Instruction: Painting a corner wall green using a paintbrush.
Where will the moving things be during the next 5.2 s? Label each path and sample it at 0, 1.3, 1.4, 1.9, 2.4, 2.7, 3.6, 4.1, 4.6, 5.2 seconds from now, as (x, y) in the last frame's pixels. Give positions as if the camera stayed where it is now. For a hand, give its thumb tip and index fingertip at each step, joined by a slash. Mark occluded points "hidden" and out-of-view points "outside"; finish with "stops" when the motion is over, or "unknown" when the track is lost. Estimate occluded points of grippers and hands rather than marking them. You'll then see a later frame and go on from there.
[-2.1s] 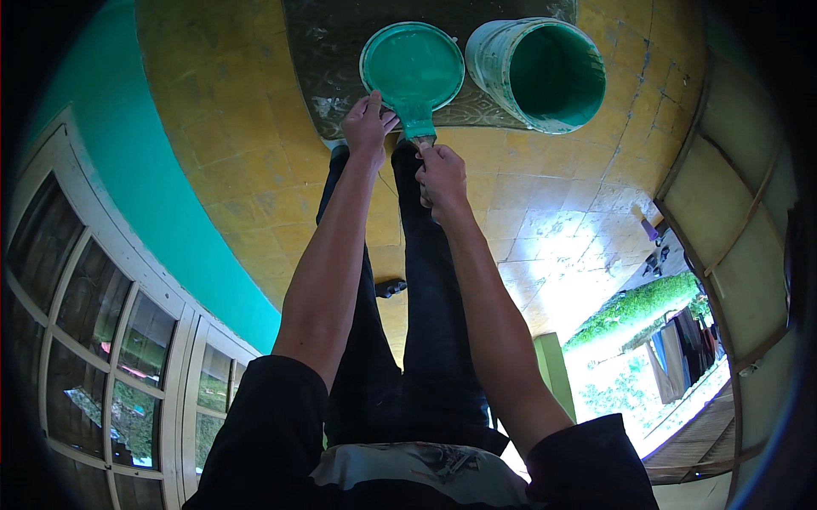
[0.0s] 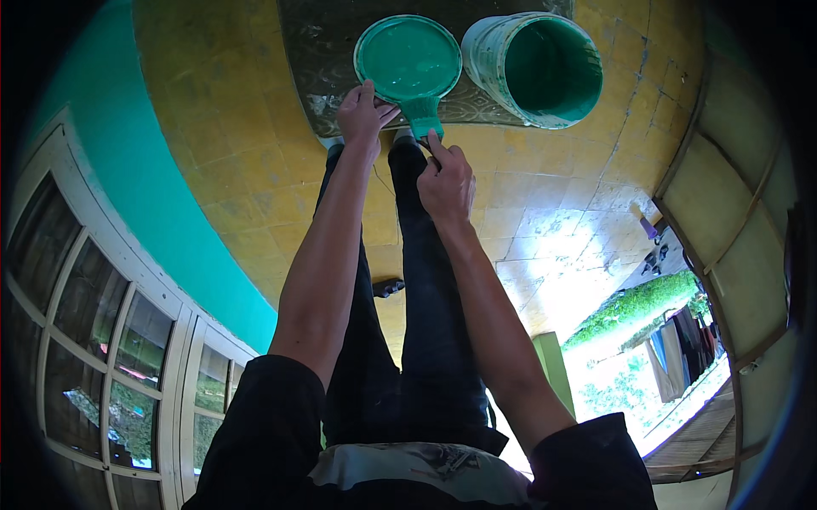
paintbrush with wooden handle: (429, 139) (451, 122) (448, 125) (427, 129) (445, 102) (433, 121) (462, 104) (442, 121) (427, 128) (440, 88)
right hand: (434, 159)/(431, 132) (456, 132)/(454, 130) (453, 134)/(447, 133) (438, 140)/(435, 150) (446, 122)/(451, 106) (438, 146)/(440, 119) (464, 117)/(470, 109) (449, 131)/(449, 133) (440, 137)/(436, 150) (448, 108)/(447, 84)

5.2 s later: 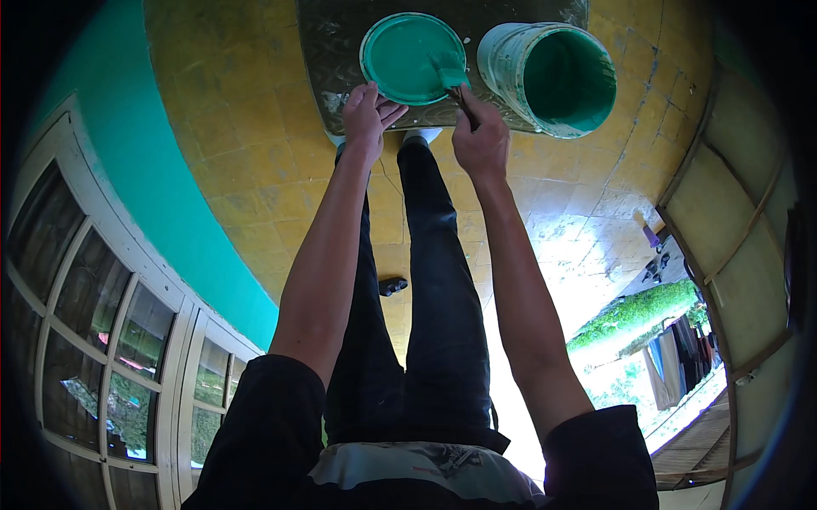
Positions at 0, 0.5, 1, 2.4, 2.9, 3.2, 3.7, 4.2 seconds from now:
paintbrush with wooden handle: (456, 92) (446, 117) (453, 131) (463, 150) (469, 152) (471, 152) (487, 94) hidden
left hand: (372, 84)/(384, 87) (372, 83)/(382, 85) (373, 83)/(384, 86) (375, 88)/(385, 89) (377, 91)/(384, 89) (365, 116)/(371, 118) (241, 262)/(249, 252) (254, 302)/(265, 295)
right hand: (463, 112)/(462, 88) (457, 141)/(450, 115) (466, 154)/(459, 130) (474, 162)/(467, 171) (477, 167)/(471, 163) (488, 169)/(478, 162) (504, 138)/(494, 120) (57, 137)/(77, 88)

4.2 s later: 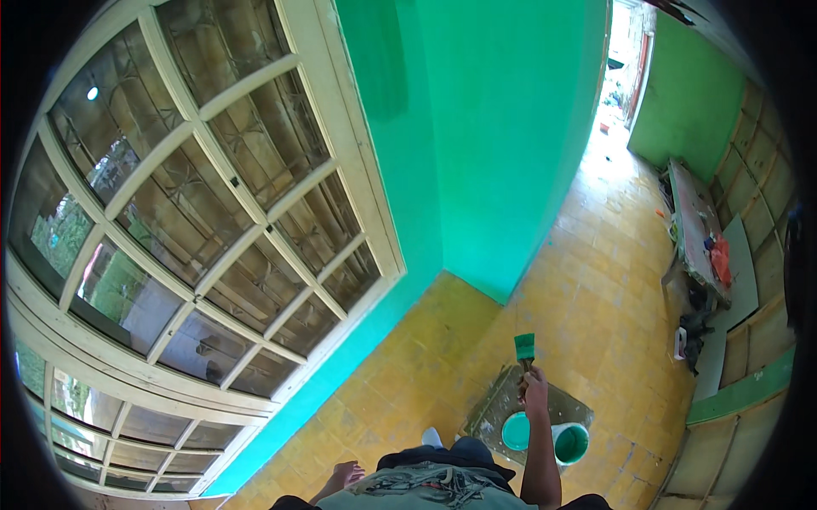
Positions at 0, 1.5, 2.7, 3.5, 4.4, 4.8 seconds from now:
paintbrush with wooden handle: (526, 361) (442, 12) (430, 23) (435, 57) (439, 99) (439, 116)
left hand: (355, 460)/(361, 465) (397, 327)/(400, 331) (403, 305)/(407, 306) (404, 308)/(408, 307) (412, 314)/(415, 310) (413, 332)/(406, 331)
right hand: (529, 375)/(527, 369) (452, 18)/(446, 14) (439, 27)/(438, 25) (441, 62)/(439, 59) (446, 106)/(444, 106) (445, 122)/(444, 120)

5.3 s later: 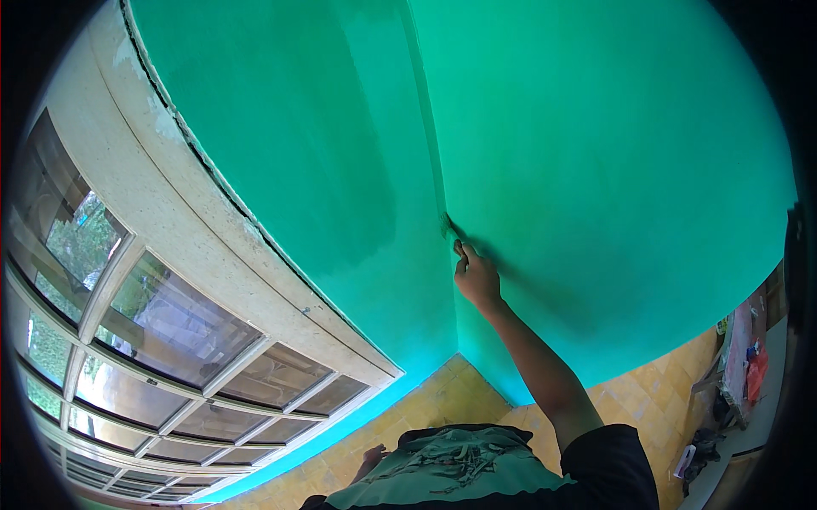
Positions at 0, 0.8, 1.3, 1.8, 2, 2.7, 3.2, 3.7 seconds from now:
paintbrush with wooden handle: (457, 245) (463, 261) (424, 113) (408, 63) (416, 141) (389, 19) (410, 155) (402, 109)
left hand: (386, 443)/(386, 443) (388, 437)/(393, 439) (392, 430)/(398, 433) (393, 437)/(397, 440) (393, 439)/(397, 442) (391, 443)/(400, 435) stops
right hand: (465, 259)/(464, 250) (477, 265)/(476, 266) (470, 119)/(454, 117) (455, 72)/(417, 57) (464, 150)/(433, 137) (443, 20)/(414, 19) (454, 175)/(424, 158) (450, 111)/(434, 109)

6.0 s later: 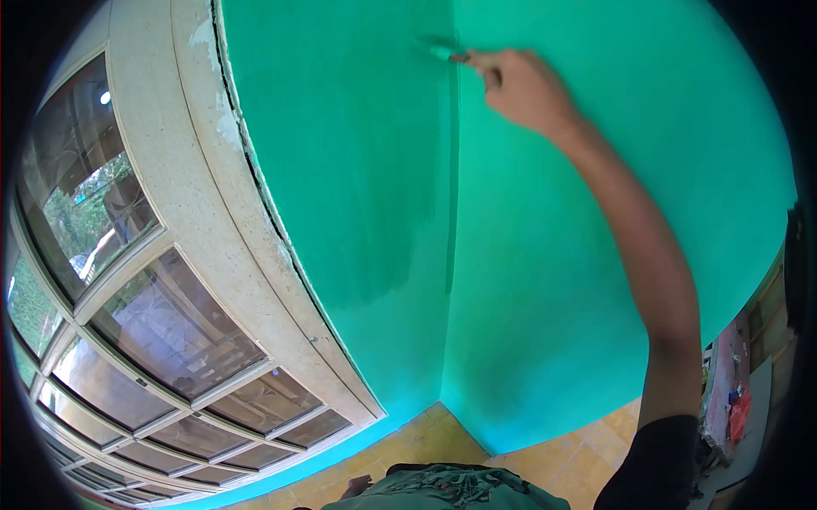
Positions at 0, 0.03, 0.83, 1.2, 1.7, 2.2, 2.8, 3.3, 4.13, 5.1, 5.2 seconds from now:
paintbrush with wooden handle: (456, 57) (456, 73) (482, 76) (479, 119) (477, 121) (469, 166) (471, 133) (464, 244) (454, 249) (449, 256) (454, 279)
right hand: (497, 74)/(471, 60) (491, 86)/(466, 71) (495, 78)/(503, 79) (489, 130)/(492, 139) (486, 122)/(503, 137) (476, 177)/(481, 182) (480, 149)/(489, 163) (471, 252)/(481, 264) (463, 257)/(470, 267) (463, 269)/(471, 273) (461, 273)/(474, 280)

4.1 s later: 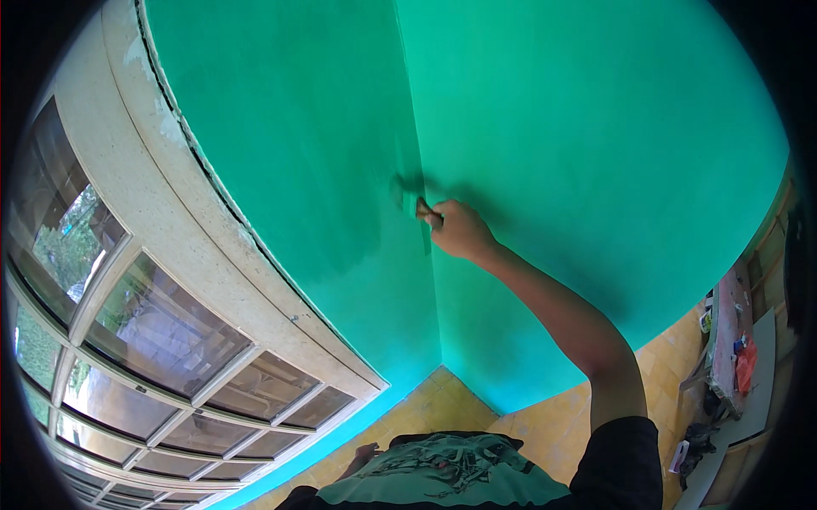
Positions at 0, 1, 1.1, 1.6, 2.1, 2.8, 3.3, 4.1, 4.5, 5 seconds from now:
paintbrush with wooden handle: (420, 208) (417, 215) (425, 238) (406, 158) (408, 238) (416, 259) (410, 163) (399, 187) (410, 284) (412, 191)
right hand: (430, 215)/(440, 224) (433, 227)/(443, 230) (431, 231)/(446, 237) (418, 176)/(420, 175) (423, 241)/(434, 244) (438, 264)/(429, 255) (439, 188)/(425, 163) (425, 220)/(408, 199) (425, 289)/(410, 278) (429, 216)/(423, 198)

